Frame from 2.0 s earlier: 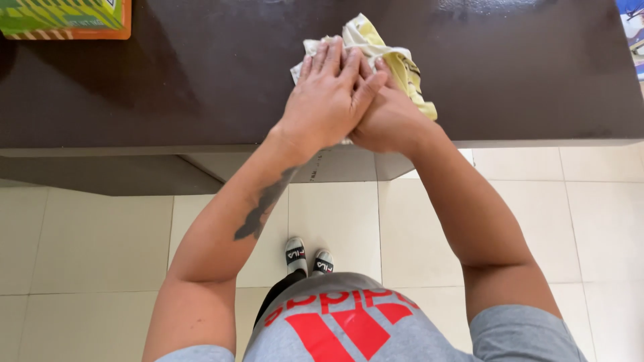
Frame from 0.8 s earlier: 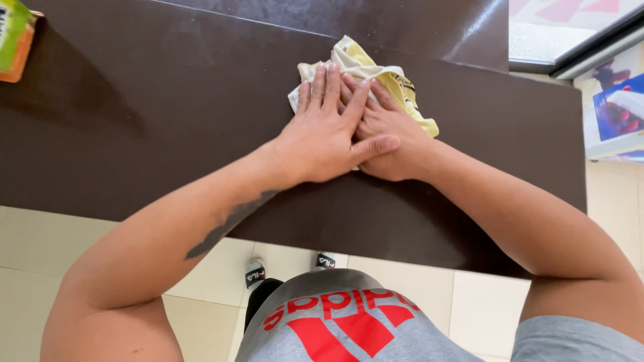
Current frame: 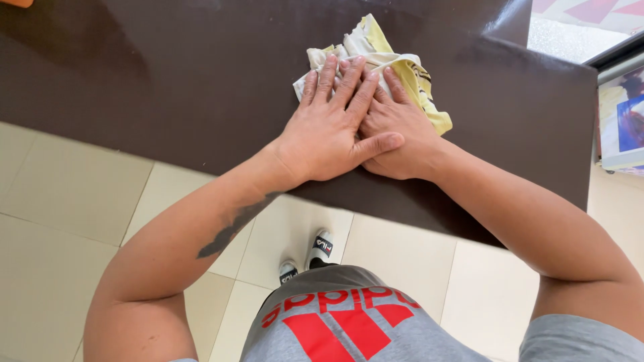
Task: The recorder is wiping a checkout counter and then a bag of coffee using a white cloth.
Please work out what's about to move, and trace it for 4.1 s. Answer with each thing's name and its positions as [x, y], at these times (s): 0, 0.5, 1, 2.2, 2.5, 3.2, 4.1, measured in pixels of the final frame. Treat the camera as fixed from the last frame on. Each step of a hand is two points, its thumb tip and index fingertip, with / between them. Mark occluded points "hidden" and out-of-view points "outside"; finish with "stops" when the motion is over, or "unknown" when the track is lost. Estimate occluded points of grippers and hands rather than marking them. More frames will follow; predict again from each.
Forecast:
white and yellow cloth: [370, 82] [374, 68] [378, 69] [369, 104] [364, 110] [357, 133] [362, 170]
left hand: [393, 144]/[371, 71] [390, 141]/[375, 63] [394, 137]/[382, 61] [389, 152]/[370, 82] [380, 180]/[363, 101] [377, 201]/[360, 120] [389, 221]/[357, 147]
right hand: [350, 148]/[330, 88] [343, 150]/[334, 77] [355, 145]/[336, 84] [350, 158]/[330, 101] [340, 180]/[322, 117] [338, 199]/[318, 140] [343, 220]/[320, 167]

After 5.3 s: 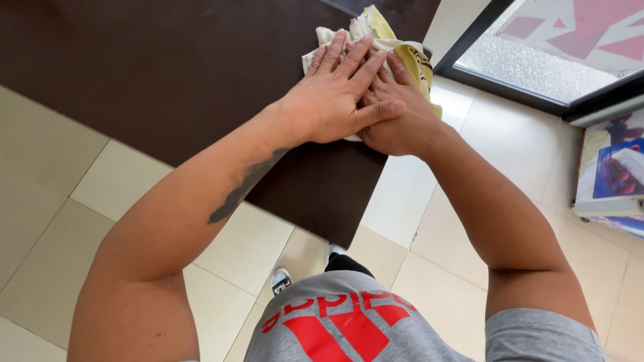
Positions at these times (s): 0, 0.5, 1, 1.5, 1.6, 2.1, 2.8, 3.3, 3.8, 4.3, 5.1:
white and yellow cloth: [372, 68] [376, 51] [344, 183] [369, 144] [382, 122] [399, 59] [297, 150] [174, 99] [47, 71] outside outside
left hand: [393, 112]/[379, 49] [403, 90]/[381, 28] [387, 274]/[373, 191] [408, 215]/[390, 139] [419, 189]/[403, 113] [434, 103]/[401, 45] [307, 239]/[260, 162] [201, 215]/[185, 127] [56, 174]/[26, 84] outside outside
right hand: [343, 126]/[338, 63] [356, 100]/[345, 45] [308, 245]/[329, 189] [346, 183]/[388, 142] [359, 161]/[401, 120] [380, 97]/[401, 44] [286, 210]/[258, 155] [205, 187]/[152, 139] [87, 155]/[47, 114] [9, 132]/outside outside

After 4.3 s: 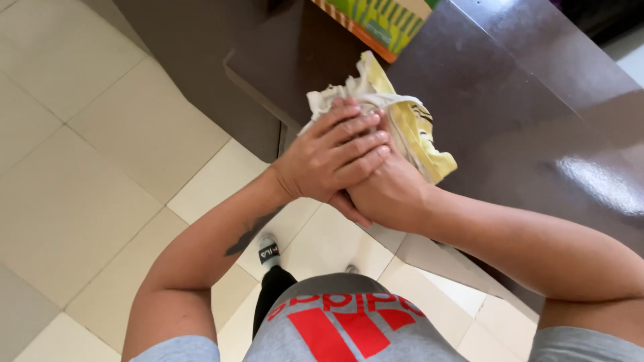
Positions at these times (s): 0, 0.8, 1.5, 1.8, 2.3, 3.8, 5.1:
white and yellow cloth: [378, 121] [310, 79] [406, 119] [375, 94] [270, 29] [561, 231] [436, 120]
left hand: [375, 228]/[381, 152] [302, 170]/[303, 93] [360, 171]/[415, 123] [342, 125]/[372, 93] [234, 50]/outside [498, 236]/[576, 213] [392, 162]/[449, 85]
right hand: [345, 195]/[327, 142] [281, 148]/[273, 104] [357, 145]/[382, 99] [331, 120]/[353, 70] [245, 42]/[244, 0] [495, 242]/[543, 210] [399, 130]/[416, 91]

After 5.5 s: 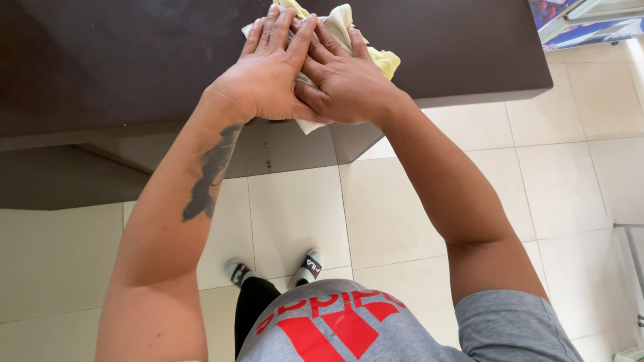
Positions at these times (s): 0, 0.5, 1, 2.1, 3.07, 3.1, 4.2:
white and yellow cloth: [318, 58] [315, 12] [315, 14] outside [365, 53] [368, 54] [408, 35]
left hand: [320, 123]/[310, 15] [316, 68]/outside [306, 74]/outside [356, 17]/outside [365, 127]/[357, 31] [366, 131]/[359, 36] [468, 35]/outside
right hand: [292, 84]/[283, 41] [290, 30]/outside [288, 43]/outside outside [343, 96]/[325, 50] [345, 100]/[328, 54] [411, 63]/[394, 24]

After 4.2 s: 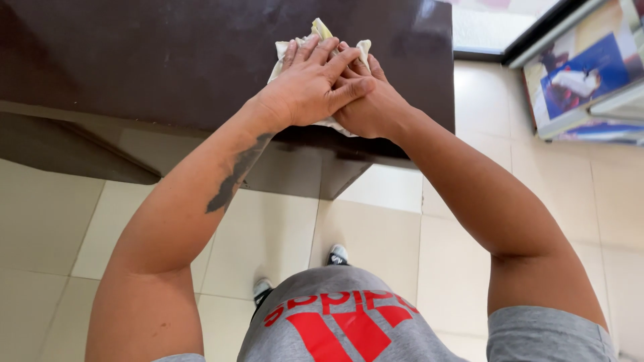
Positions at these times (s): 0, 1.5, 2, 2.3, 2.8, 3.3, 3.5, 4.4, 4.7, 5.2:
white and yellow cloth: [322, 76] [379, 93] [393, 17] [403, 41] [405, 127] [434, 113] [433, 63] [429, 86] [425, 96] [364, 98]
left hand: [367, 87]/[357, 47] [441, 132]/[400, 68] [443, 10]/outside [454, 56]/[405, 12] [476, 154]/[425, 104] [518, 137]/[475, 93] [479, 114]/[444, 82] [491, 97]/[437, 68] [514, 93]/[472, 39] [414, 64]/[353, 58]
right hand: [325, 104]/[316, 64] [406, 148]/[376, 98] [397, 42]/[378, 5] [412, 79]/[387, 36] [421, 160]/[397, 133] [451, 142]/[437, 115] [453, 83]/[440, 58] [443, 108]/[432, 75] [445, 125]/[415, 106] [370, 115]/[342, 120]

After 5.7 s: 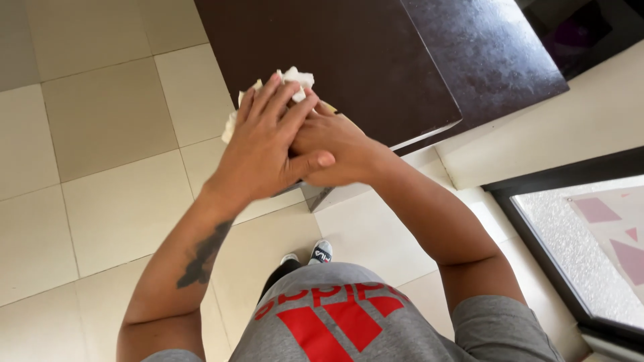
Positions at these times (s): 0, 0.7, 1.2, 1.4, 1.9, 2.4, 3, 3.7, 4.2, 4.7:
white and yellow cloth: [280, 113] [322, 151] [422, 103] [450, 83] [387, 35] [382, 47] [447, 118] [393, 150] [480, 106] [510, 66]
left hand: [333, 161]/[309, 94] [402, 200]/[357, 127] [511, 128]/[472, 74] [494, 96]/[463, 51] [465, 74]/[422, 41] [474, 81]/[433, 42] [401, 177]/[397, 162] [419, 183]/[389, 155] [537, 143]/[502, 104] [552, 84]/[517, 53]
right hand: [299, 162]/[278, 140] [329, 193]/[304, 154] [440, 148]/[419, 120] [453, 119]/[438, 80] [398, 59]/[382, 31] [394, 81]/[382, 51] [425, 136]/[433, 112] [372, 189]/[355, 166] [478, 146]/[464, 124] [497, 102]/[488, 65]

